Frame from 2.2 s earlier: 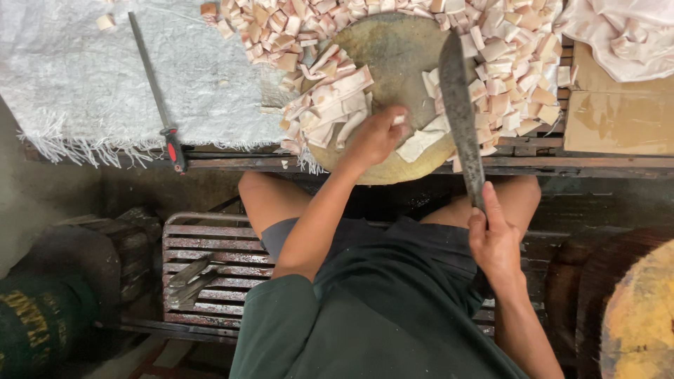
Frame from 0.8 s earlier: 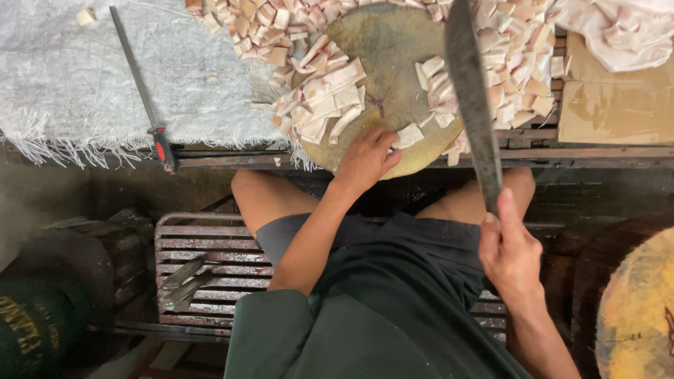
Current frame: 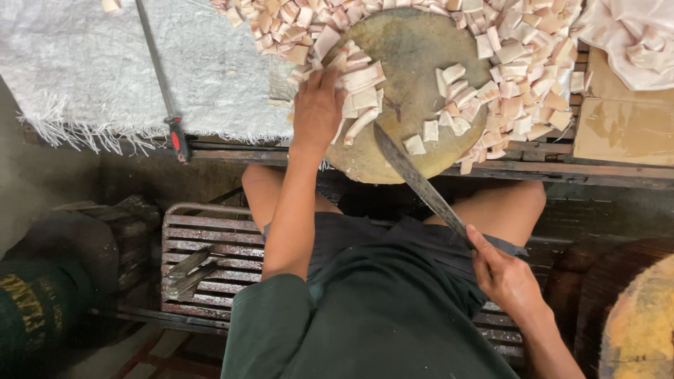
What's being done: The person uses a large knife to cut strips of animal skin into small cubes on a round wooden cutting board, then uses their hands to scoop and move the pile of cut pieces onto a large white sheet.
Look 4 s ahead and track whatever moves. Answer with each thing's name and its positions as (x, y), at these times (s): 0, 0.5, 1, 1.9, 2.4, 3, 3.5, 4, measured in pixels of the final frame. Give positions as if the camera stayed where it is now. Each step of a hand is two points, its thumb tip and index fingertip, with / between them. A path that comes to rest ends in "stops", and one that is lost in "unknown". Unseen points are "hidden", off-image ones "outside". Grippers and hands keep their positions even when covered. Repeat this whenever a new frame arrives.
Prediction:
large knife: (423, 187) (473, 105) (482, 127) (476, 125) (462, 124) (419, 150) (435, 147) (469, 89)
pale pink skin strip: hidden (332, 90) (416, 148) (419, 150) (414, 152) (415, 147) hidden hidden
left hand: (341, 92)/(333, 68) (346, 97)/(343, 87) (400, 165)/(400, 141) (401, 166)/(402, 146) (405, 163)/(402, 149) (402, 168)/(396, 149) (344, 103)/(333, 82) (339, 84)/(332, 73)
right hand: (476, 257)/(472, 225) (496, 195)/(505, 167) (488, 219)/(506, 188) (483, 233)/(497, 206) (475, 236)/(490, 206) (457, 236)/(459, 202) (484, 220)/(484, 191) (498, 172)/(501, 143)

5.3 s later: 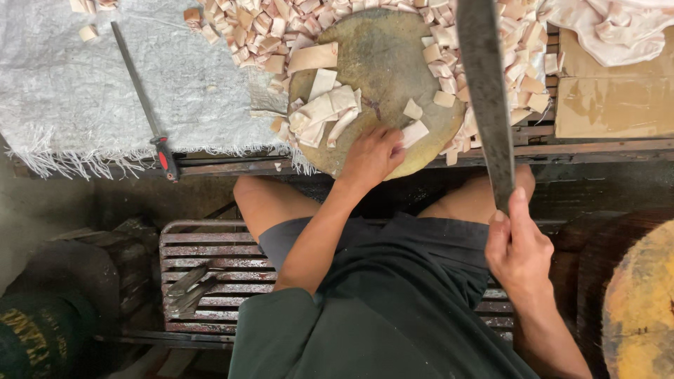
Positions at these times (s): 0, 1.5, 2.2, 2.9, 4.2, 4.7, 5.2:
large knife: (491, 105) (449, 124) (476, 112) (424, 128) (406, 160) (517, 92) (501, 98)
red-stained skin strip: hidden (407, 142) (402, 150) (395, 151) (395, 148) hidden hidden
left hand: (399, 151)/(397, 140) (389, 158)/(387, 145) (386, 171)/(386, 158) (387, 167)/(384, 156) (379, 177)/(374, 157) (458, 126)/(447, 69) outside
right hand: (499, 216)/(519, 190) (479, 209)/(484, 177) (491, 224)/(507, 197) (462, 225)/(472, 198) (451, 234)/(450, 206) (506, 197)/(526, 167) (492, 191)/(513, 163)

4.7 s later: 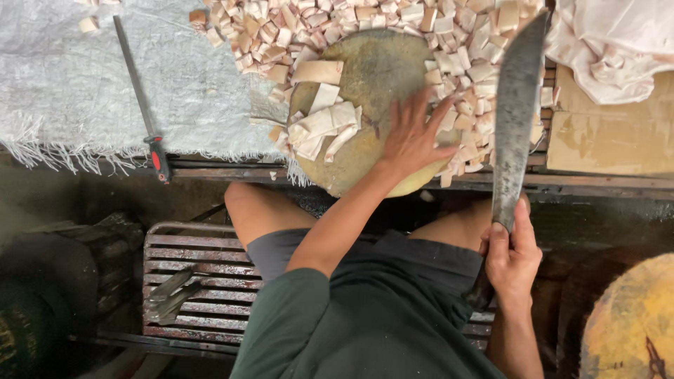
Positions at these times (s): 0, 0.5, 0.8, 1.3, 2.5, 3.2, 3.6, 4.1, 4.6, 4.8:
large knife: (514, 126) (498, 129) (453, 134) (457, 138) (438, 163) (465, 151) (436, 162) (437, 167) (435, 172) (457, 146)
wide tan skin strip: (318, 72) (318, 72) (329, 69) (386, 121) (411, 160) (407, 164) (407, 161) (404, 163) hidden hidden
short tan skin strip: hidden hidden hidden hidden (372, 132) (372, 132) (372, 132) (372, 132) (360, 119) (410, 140)
left hand: (455, 152)/(448, 97) (452, 4)/outside (328, 77)/(326, 50) (370, 126)/(386, 113) (386, 175)/(390, 166) (394, 175)/(400, 165) (399, 178)/(397, 168) (372, 140)/(365, 116) (355, 125)/(353, 120) (393, 156)/(398, 145)
right hand: (498, 226)/(519, 199) (484, 218)/(506, 193) (461, 215)/(472, 187) (464, 226)/(476, 195) (479, 250)/(487, 221) (487, 251)/(499, 220) (466, 250)/(471, 218) (467, 254)/(473, 220) (469, 250)/(473, 220) (477, 225)/(483, 197)

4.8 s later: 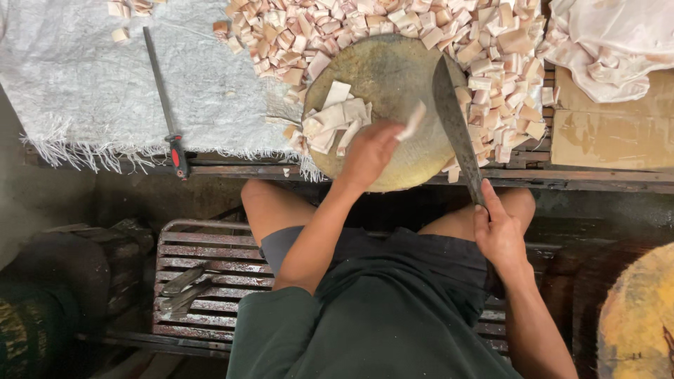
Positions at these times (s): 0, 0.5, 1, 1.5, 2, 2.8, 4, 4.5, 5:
large knife: (458, 132) (468, 124) (448, 135) (418, 171) (464, 109) (466, 125) (419, 151) (410, 156) (427, 152)
short tan skin strip: (412, 121) (412, 150) (404, 152) (386, 147) hidden hidden hidden hidden hidden
long white skin strip: (335, 116) (335, 116) (335, 116) (335, 116) (357, 97) (415, 146) (407, 155) (400, 158) hidden
left hand: (395, 140)/(400, 129) (383, 162)/(394, 154) (383, 159)/(391, 154) (339, 123)/(327, 95) (345, 118)/(347, 102) (387, 172)/(387, 155) (399, 165)/(392, 152) (401, 169)/(391, 153) (336, 122)/(327, 110)
right hand: (479, 208)/(485, 181) (478, 224)/(492, 199) (466, 238)/(481, 211) (463, 249)/(466, 219) (484, 194)/(493, 166) (482, 229)/(495, 204) (457, 234)/(460, 200) (452, 237)/(453, 203) (472, 227)/(471, 197)

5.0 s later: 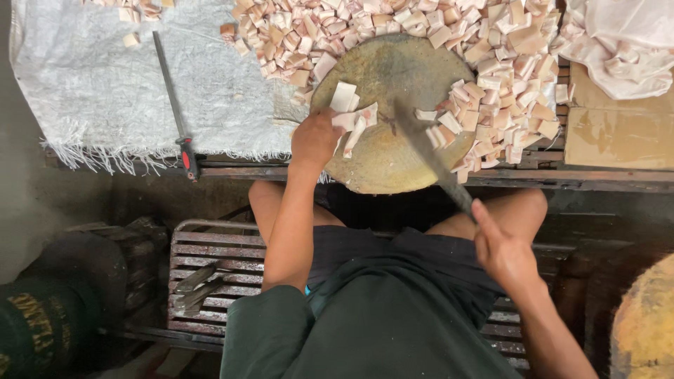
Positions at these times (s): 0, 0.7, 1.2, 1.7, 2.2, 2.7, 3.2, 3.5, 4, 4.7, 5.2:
large knife: (432, 158) (444, 134) (430, 164) (420, 158) (414, 161) (418, 159) (427, 180) (455, 74) (488, 92) (433, 143) (429, 145)
pinkish skin strip: (353, 118) (408, 157) (405, 170) (407, 164) (403, 163) (403, 163) hidden hidden hidden hidden hidden
flat white skin strip: (341, 100) (341, 100) (341, 100) (341, 100) (341, 100) (341, 100) (341, 100) (327, 83) (375, 85) (419, 152) (413, 154)
left hand: (341, 129)/(332, 117) (391, 175)/(387, 152) (390, 179)/(389, 160) (395, 176)/(391, 163) (397, 172)/(390, 160) (395, 175)/(388, 157) (350, 113)/(325, 82) (330, 128)/(310, 104) (358, 138)/(364, 110) (395, 178)/(396, 162) (393, 179)/(392, 163)
right hand: (477, 233)/(477, 202) (470, 221)/(479, 189) (464, 242)/(468, 209) (454, 238)/(459, 208) (452, 244)/(454, 210) (456, 246)/(459, 212) (484, 253)/(482, 221) (507, 137)/(501, 110) (497, 171)/(509, 140) (467, 235)/(472, 202) (465, 232)/(470, 200)

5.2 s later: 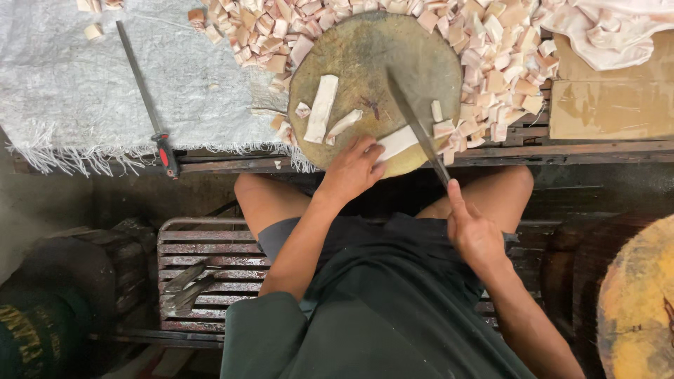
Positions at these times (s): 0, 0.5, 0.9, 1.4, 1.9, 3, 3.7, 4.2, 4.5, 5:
large knife: (418, 127) (415, 129) (429, 111) (437, 118) (405, 162) (494, 100) (414, 128) (406, 128) (449, 105) (452, 110)
flat white skin strip: (321, 108) (321, 108) (321, 108) (321, 108) (322, 100) (397, 141) (396, 137) (393, 140) (413, 116) (403, 127)
left hand: (384, 165)/(382, 149) (381, 167)/(381, 152) (385, 166)/(382, 152) (388, 162)/(379, 153) (328, 122)/(306, 98) (374, 163)/(374, 137) (380, 158)/(378, 143) (386, 155)/(384, 141) (395, 157)/(384, 129) (388, 128)/(383, 119)
right hand: (459, 214)/(463, 181) (453, 218)/(454, 184) (458, 216)/(469, 188) (459, 224)/(471, 194) (464, 240)/(463, 205) (498, 209)/(519, 182) (453, 218)/(452, 185) (442, 214)/(444, 181) (475, 211)/(489, 179) (472, 206)/(484, 177)

